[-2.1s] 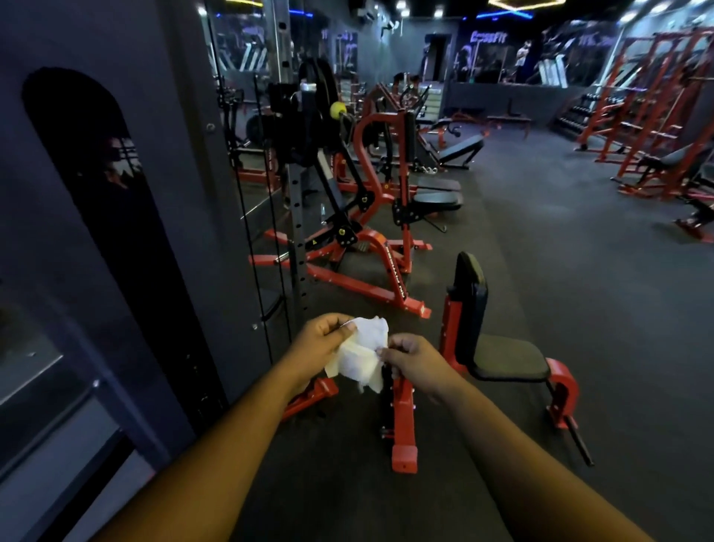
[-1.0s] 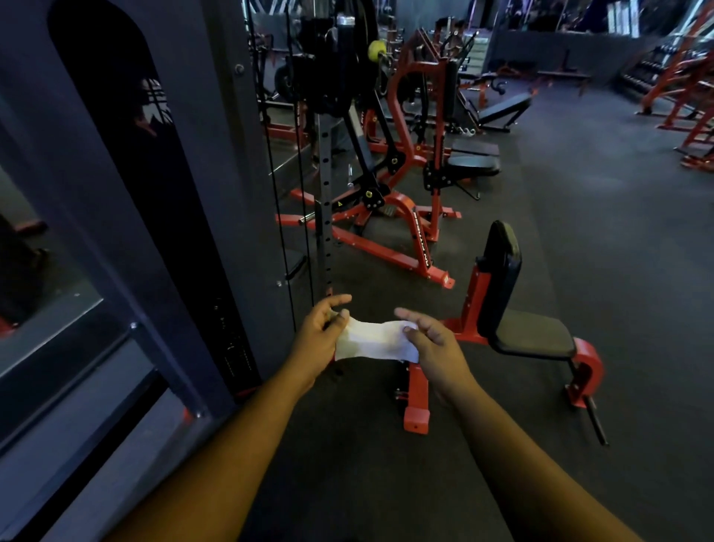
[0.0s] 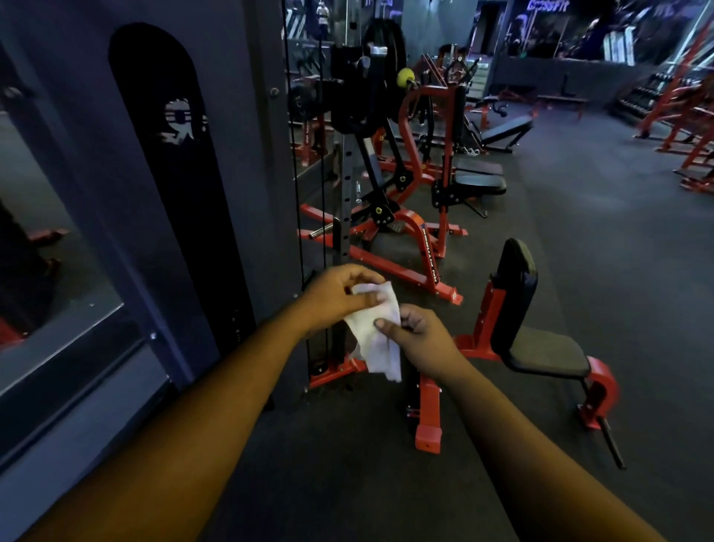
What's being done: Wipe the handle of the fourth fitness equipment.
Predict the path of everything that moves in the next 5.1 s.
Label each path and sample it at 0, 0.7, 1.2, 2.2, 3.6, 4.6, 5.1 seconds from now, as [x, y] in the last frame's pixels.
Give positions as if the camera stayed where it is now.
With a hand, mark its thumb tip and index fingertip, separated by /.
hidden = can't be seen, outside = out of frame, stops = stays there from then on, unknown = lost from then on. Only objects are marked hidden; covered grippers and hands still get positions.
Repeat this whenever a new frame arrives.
white cleaning wipe: [376, 329] [376, 257] [392, 218] [376, 91] [372, 116] [375, 130] [364, 126]
left hand: [384, 293]/[382, 285] [357, 255]/[367, 250] [383, 211]/[385, 207] [348, 90]/[350, 57] [355, 100]/[359, 54] [356, 98]/[361, 55] [344, 101]/[358, 57]
right hand: [380, 319]/[380, 323] [393, 259]/[378, 250] [414, 207]/[413, 189] [384, 115]/[371, 92] [382, 139]/[366, 113] [382, 121]/[373, 118] [369, 130]/[365, 128]

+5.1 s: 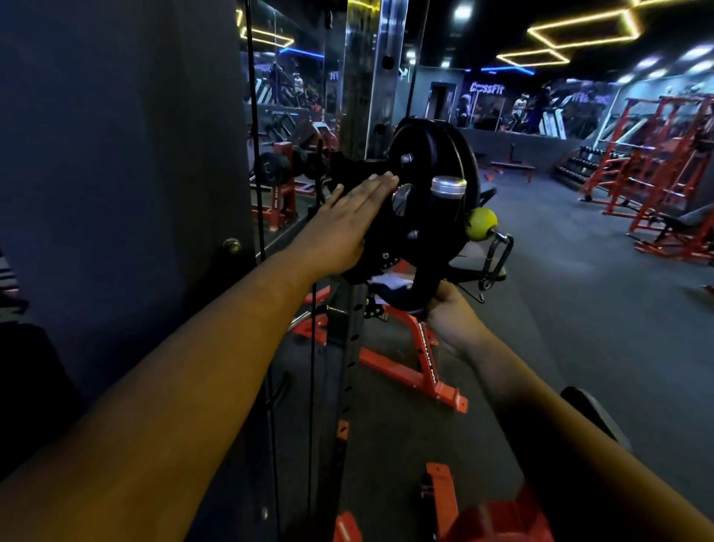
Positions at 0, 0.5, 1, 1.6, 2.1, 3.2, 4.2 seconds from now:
white cleaning wipe: [393, 283] [375, 261] [402, 279] [412, 270] [437, 258] [434, 415] [573, 442]
left hand: [358, 240]/[387, 177] [353, 242]/[387, 177] [358, 242]/[388, 177] [374, 249]/[388, 177] [379, 256]/[389, 178] [394, 400]/[379, 354] [552, 409]/[552, 423]
right hand: [404, 291]/[394, 283] [394, 295]/[375, 259] [418, 310]/[407, 298] [441, 301]/[419, 276] [447, 269]/[466, 236] [437, 398]/[436, 406] [584, 429]/[581, 432]

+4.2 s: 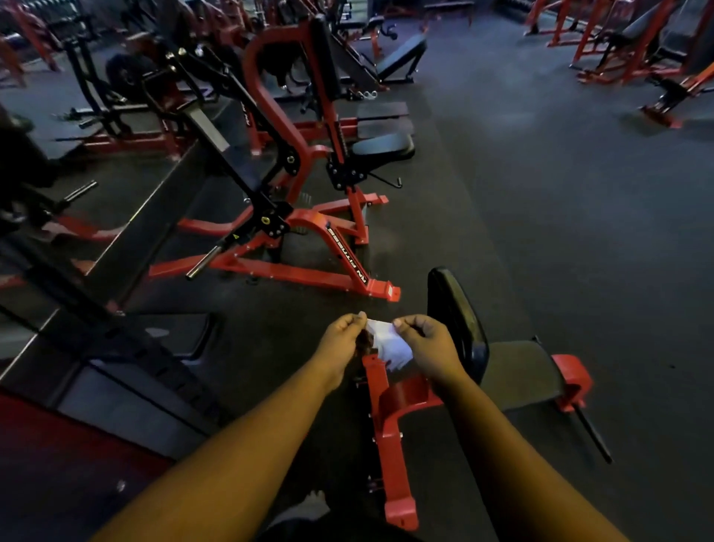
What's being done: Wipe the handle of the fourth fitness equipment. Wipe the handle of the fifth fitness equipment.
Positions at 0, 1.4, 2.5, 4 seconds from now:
white cleaning wipe: [388, 343] [318, 199] [241, 121] [162, 69]
left hand: [369, 313]/[374, 326] [305, 213]/[302, 216] [225, 128]/[214, 127] [151, 79]/[145, 72]
right hand: [398, 326]/[395, 331] [322, 197]/[322, 197] [239, 115]/[238, 119] [169, 75]/[160, 66]

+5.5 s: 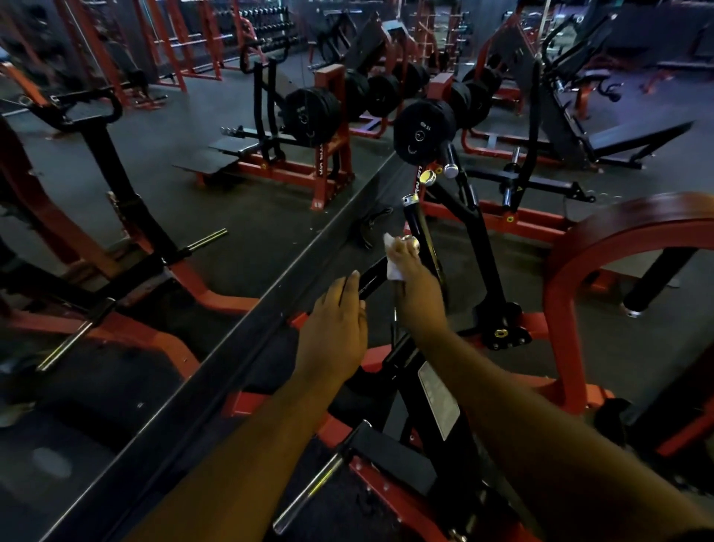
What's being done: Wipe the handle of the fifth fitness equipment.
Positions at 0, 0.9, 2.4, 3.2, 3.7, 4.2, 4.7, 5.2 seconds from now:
white cleaning wipe: [395, 257] [406, 282] [359, 283] [337, 318] [397, 349] [416, 334] [401, 358] [428, 195]
left hand: [361, 304]/[351, 273] [360, 304]/[350, 274] [347, 355]/[344, 310] [312, 342]/[302, 298] [358, 318]/[344, 274] [385, 288]/[360, 259] [393, 275]/[360, 273] [411, 263]/[374, 261]
right hand: [392, 266]/[386, 241] [417, 278]/[408, 275] [371, 279]/[351, 274] [346, 339]/[337, 306] [423, 382]/[399, 347] [433, 352]/[418, 328] [414, 362]/[394, 346] [440, 212]/[428, 193]

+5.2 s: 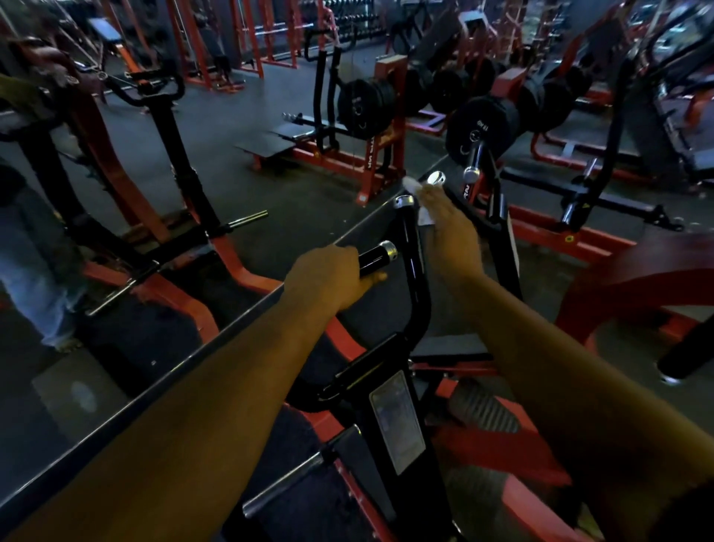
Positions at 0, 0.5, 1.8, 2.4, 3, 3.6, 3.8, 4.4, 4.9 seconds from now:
white cleaning wipe: [418, 198] [417, 288] [414, 331] [423, 241] [432, 229] [438, 279] [439, 311] [457, 270] [412, 328]
right hand: [429, 220]/[419, 196] [432, 312]/[411, 292] [424, 347]/[406, 329] [428, 265]/[418, 238] [433, 222]/[428, 217] [432, 278]/[418, 276] [429, 308]/[417, 305] [459, 281]/[461, 259] [427, 338]/[410, 310]

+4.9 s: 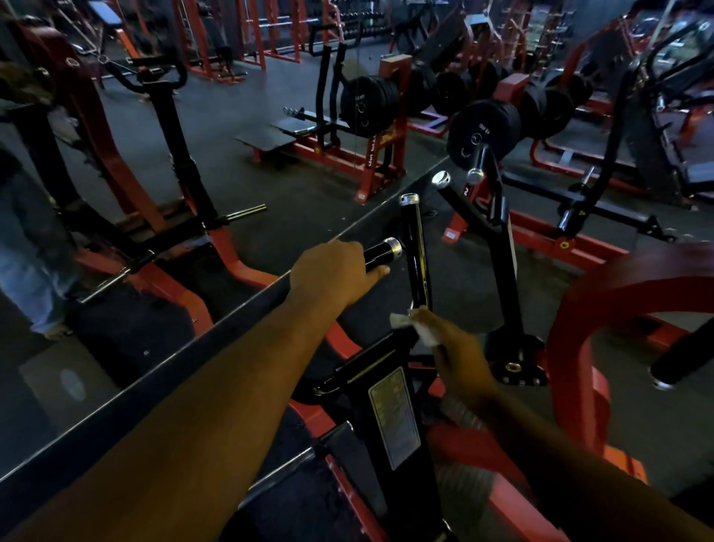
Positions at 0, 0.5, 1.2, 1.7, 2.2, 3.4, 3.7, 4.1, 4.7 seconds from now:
white cleaning wipe: [413, 325] [408, 235] [414, 222] [442, 273] [418, 298] [438, 223] [429, 250] [436, 325] [420, 215]
right hand: [427, 335]/[412, 307] [424, 264]/[400, 244] [431, 247]/[407, 219] [448, 293]/[441, 264] [434, 329]/[410, 291] [443, 229]/[437, 209] [430, 268]/[427, 245] [427, 328]/[426, 317] [437, 234]/[417, 203]

